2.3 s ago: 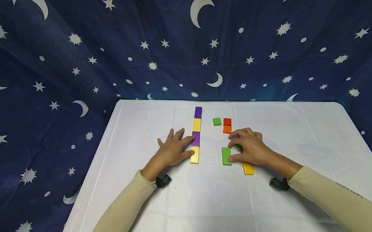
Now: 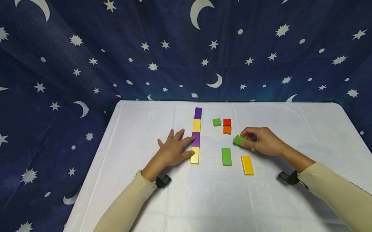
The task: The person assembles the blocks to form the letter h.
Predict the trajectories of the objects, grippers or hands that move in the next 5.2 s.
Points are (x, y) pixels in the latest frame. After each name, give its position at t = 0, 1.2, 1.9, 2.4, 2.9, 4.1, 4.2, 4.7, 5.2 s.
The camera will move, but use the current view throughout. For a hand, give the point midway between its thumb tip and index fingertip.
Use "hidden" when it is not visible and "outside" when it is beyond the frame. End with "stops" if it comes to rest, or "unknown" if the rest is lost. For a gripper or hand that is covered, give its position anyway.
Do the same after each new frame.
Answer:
long green block: (241, 141) (229, 138) (225, 139) stops
right hand: (242, 143) (232, 135) (227, 137) (227, 139) (227, 140) (226, 144) stops

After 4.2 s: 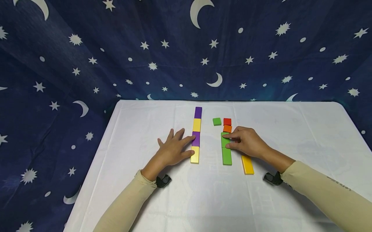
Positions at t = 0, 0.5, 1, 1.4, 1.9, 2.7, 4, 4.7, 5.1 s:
long golden-yellow block: (248, 165) (248, 165) (248, 165) (248, 165) (248, 165) (247, 164) (235, 142) (219, 119) (210, 112)
right hand: (227, 143) (227, 143) (226, 145) (227, 145) (230, 144) (245, 165) (235, 142) (222, 118) (214, 111)

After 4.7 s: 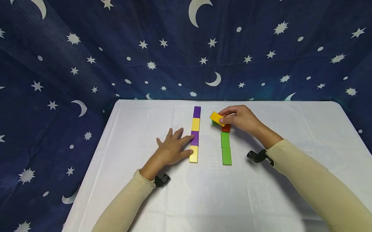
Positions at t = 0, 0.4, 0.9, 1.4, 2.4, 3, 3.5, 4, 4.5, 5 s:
long golden-yellow block: (217, 119) (208, 112) (206, 114) (206, 116) (208, 120) stops
right hand: (220, 118) (212, 110) (209, 112) (209, 113) (211, 117) stops

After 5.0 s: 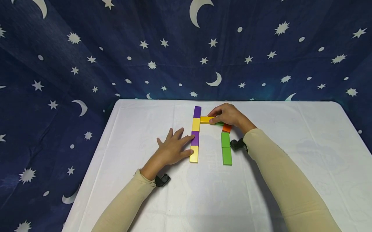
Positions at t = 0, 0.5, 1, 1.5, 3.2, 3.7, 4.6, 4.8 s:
small red square block: hidden hidden (228, 120) (235, 120) hidden hidden hidden hidden
small orange square block: (227, 129) (227, 129) (228, 129) (236, 128) stops
right hand: (210, 119) (213, 116) (224, 121) (232, 120) (225, 121) stops

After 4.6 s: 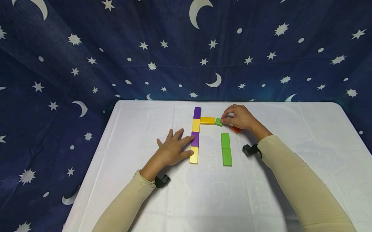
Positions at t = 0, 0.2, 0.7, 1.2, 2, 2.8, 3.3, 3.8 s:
right hand: (224, 120) (224, 120) (225, 121) (225, 121) (224, 120) (237, 117) (238, 120) (234, 116)

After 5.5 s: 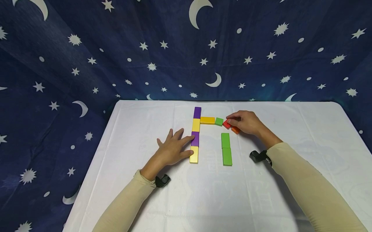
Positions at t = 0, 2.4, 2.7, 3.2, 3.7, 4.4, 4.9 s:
right hand: (230, 120) (231, 122) (231, 122) (231, 122) (231, 122) (233, 121) (240, 128)

